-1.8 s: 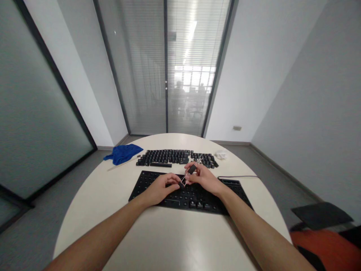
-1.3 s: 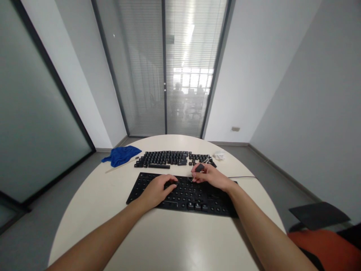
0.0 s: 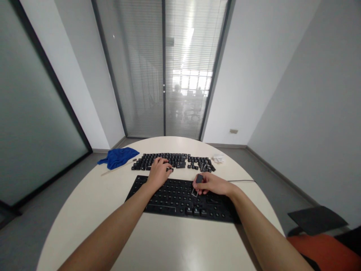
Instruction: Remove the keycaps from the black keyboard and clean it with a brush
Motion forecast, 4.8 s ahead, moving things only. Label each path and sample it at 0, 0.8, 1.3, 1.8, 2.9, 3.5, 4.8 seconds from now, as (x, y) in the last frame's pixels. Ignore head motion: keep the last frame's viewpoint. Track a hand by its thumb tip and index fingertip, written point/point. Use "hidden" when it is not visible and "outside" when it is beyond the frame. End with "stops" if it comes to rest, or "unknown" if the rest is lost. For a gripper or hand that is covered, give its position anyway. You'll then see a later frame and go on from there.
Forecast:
wire keycap puller: (199, 179) (197, 180) (197, 182) (191, 193) (193, 185) (193, 182) (202, 177)
black keycap: (189, 210) (189, 210) (189, 210) (189, 210) (183, 199) (182, 192) (181, 173)
left hand: (171, 170)/(172, 169) (184, 185)/(185, 185) (179, 192)/(184, 184) (177, 192)/(182, 186) (177, 194)/(181, 191) (181, 192)/(185, 193) (181, 175)/(182, 172)
right hand: (193, 187)/(195, 189) (191, 187)/(192, 188) (190, 189)/(190, 186) (181, 203)/(181, 203) (184, 192)/(186, 194) (185, 190)/(185, 186) (196, 184)/(196, 175)

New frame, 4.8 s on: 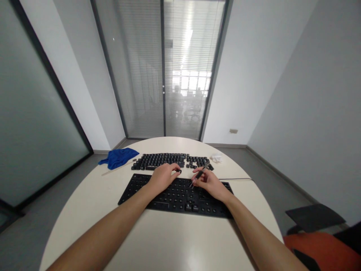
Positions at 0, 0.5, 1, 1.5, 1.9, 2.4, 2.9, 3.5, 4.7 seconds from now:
wire keycap puller: (199, 175) (199, 175) (198, 175) (198, 175) (198, 175) (199, 177) (201, 178) (194, 186) (190, 192)
left hand: (179, 173)/(180, 170) (178, 170)/(178, 167) (177, 170)/(177, 167) (176, 169)/(176, 167) (175, 169)/(176, 167) (176, 170)/(177, 168) (185, 197)/(191, 188) (181, 206)/(188, 189) (180, 207)/(188, 188)
right hand: (193, 181)/(194, 173) (192, 182)/(193, 173) (192, 182)/(193, 174) (192, 182)/(193, 175) (192, 180)/(193, 174) (196, 184)/(196, 177) (200, 185)/(198, 176) (190, 193)/(190, 190) (186, 203)/(187, 200)

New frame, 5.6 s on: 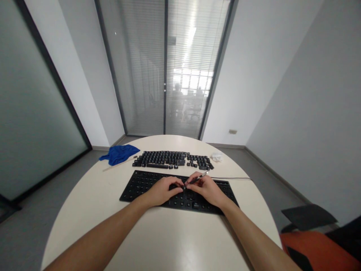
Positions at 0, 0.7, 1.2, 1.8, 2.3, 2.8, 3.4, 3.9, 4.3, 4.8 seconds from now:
wire keycap puller: (194, 181) (194, 178) (198, 173) (203, 172) (203, 173) (203, 174) (203, 174) (203, 184) (200, 194) (200, 191)
black keycap: (184, 187) (184, 189) (184, 188) (185, 185) (185, 167) (182, 166) stops
left hand: (182, 190)/(185, 186) (180, 190)/(185, 188) (182, 191)/(187, 183) (183, 188)/(188, 185) (187, 167)/(188, 166) (183, 167)/(183, 166) (179, 168)/(180, 166) (189, 188)/(193, 179) (189, 196)/(194, 189) (188, 200)/(193, 189)
right hand: (187, 186)/(188, 183) (187, 184)/(189, 174) (190, 178)/(194, 170) (197, 174)/(200, 169) (198, 174)/(200, 171) (198, 174)/(200, 172) (198, 174)/(200, 173) (198, 189)/(198, 187) (196, 203)/(195, 200) (197, 200)/(196, 197)

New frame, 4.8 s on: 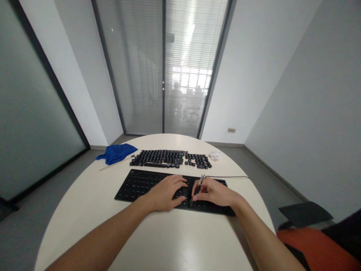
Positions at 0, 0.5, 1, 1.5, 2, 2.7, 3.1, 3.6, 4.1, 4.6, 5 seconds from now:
wire keycap puller: (197, 190) (195, 180) (193, 178) (198, 173) (205, 172) (209, 171) (212, 168) (226, 160) (223, 161) (218, 160) (217, 161)
black keycap: (191, 203) (187, 188) (185, 191) (183, 190) (182, 178) (183, 166) stops
left hand: (185, 199)/(189, 188) (184, 192)/(189, 189) (183, 193)/(187, 189) (182, 196)/(188, 178) (182, 181)/(184, 178) (183, 167)/(185, 165) (181, 167)/(183, 165) (181, 170)/(184, 166) (173, 186)/(177, 180) (150, 165)/(153, 163) (117, 161)/(119, 161)
right hand: (193, 199)/(192, 196) (189, 186)/(189, 184) (189, 187)/(190, 179) (192, 177)/(194, 173) (197, 176)/(198, 170) (198, 173)/(197, 172) (200, 168)/(201, 174) (220, 161)/(221, 159) (225, 164)/(221, 159) (222, 165)/(220, 160) (222, 164)/(225, 159)

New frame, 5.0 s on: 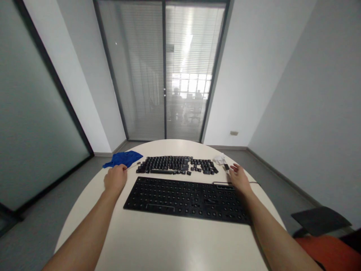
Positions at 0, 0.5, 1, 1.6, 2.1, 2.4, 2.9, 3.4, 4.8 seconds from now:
black keyboard: (188, 199) (188, 199) (188, 199) (200, 203) (206, 202) (214, 203) stops
thin pale cleaning brush: (126, 169) (127, 172) (146, 164) (171, 177) (179, 177) (178, 181) (173, 185) (174, 187) (173, 188)
left hand: (125, 169)/(126, 169) (121, 175)/(123, 175) (146, 164)/(149, 162) (172, 176)/(171, 177) (151, 182)/(149, 188) (158, 182)/(157, 185) (156, 187)/(158, 181) (155, 186)/(159, 181) (156, 183)/(159, 181)
right hand: (229, 169)/(232, 164) (217, 170)/(216, 167) (197, 202)/(191, 192) (171, 189)/(168, 176) (182, 180)/(182, 186) (184, 184)/(180, 186) (179, 189)/(174, 183) (180, 190)/(176, 188) (180, 190)/(176, 189)

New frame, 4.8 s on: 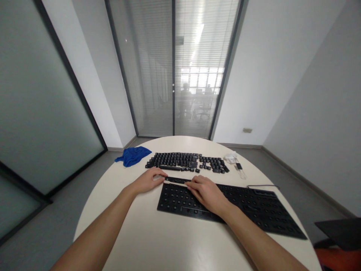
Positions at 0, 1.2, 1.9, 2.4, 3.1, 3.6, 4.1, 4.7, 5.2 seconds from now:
thin pale cleaning brush: (182, 185) (181, 186) (182, 193) (178, 204) (185, 189) (191, 181) (192, 181) (197, 181) (193, 182)
right hand: (189, 188)/(184, 186) (188, 188)/(184, 188) (191, 194)/(185, 194) (190, 204)/(183, 204) (194, 190)/(188, 189) (199, 183)/(195, 182) (201, 184)/(197, 185) (205, 183)/(200, 183) (201, 185)/(197, 185)

